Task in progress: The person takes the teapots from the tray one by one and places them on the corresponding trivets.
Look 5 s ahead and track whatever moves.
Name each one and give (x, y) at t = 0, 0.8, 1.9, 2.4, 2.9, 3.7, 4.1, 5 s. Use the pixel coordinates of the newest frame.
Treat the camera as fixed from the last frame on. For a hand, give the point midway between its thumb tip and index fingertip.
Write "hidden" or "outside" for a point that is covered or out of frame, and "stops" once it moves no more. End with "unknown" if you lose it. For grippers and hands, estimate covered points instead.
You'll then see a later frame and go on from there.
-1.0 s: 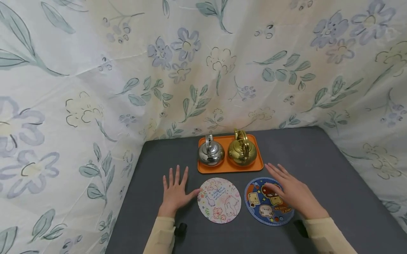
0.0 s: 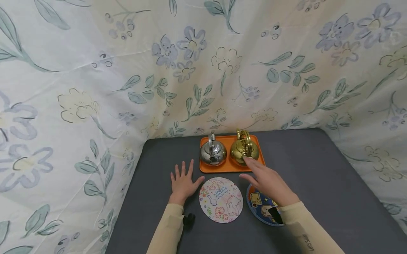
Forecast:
silver teapot: (214, 152) (214, 152) (214, 152) (214, 152) (211, 153) (211, 153) (212, 155) (216, 161)
right hand: (244, 168) (226, 156) (216, 147) (211, 148) (211, 144) (213, 148) (216, 149) (222, 157)

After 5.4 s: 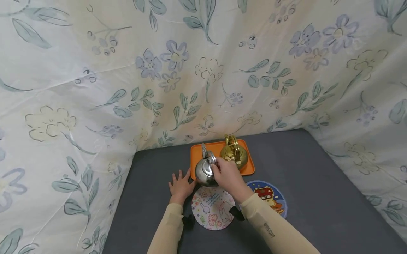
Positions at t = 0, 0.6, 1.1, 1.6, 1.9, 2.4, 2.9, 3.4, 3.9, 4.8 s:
silver teapot: (207, 171) (210, 181) (211, 190) (211, 200) (210, 201) (210, 201) stops
right hand: (213, 165) (217, 176) (218, 186) (216, 194) (214, 194) (211, 196) (216, 183) (237, 147) (237, 142) (235, 148)

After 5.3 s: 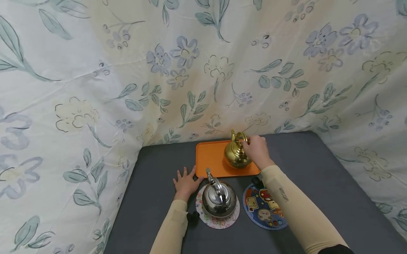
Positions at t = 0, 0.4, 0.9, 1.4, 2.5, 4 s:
gold teapot: (237, 152) (241, 155) (245, 161) (248, 166) (261, 179) (270, 193)
right hand: (247, 145) (250, 147) (254, 148) (258, 154) (273, 168) (279, 184)

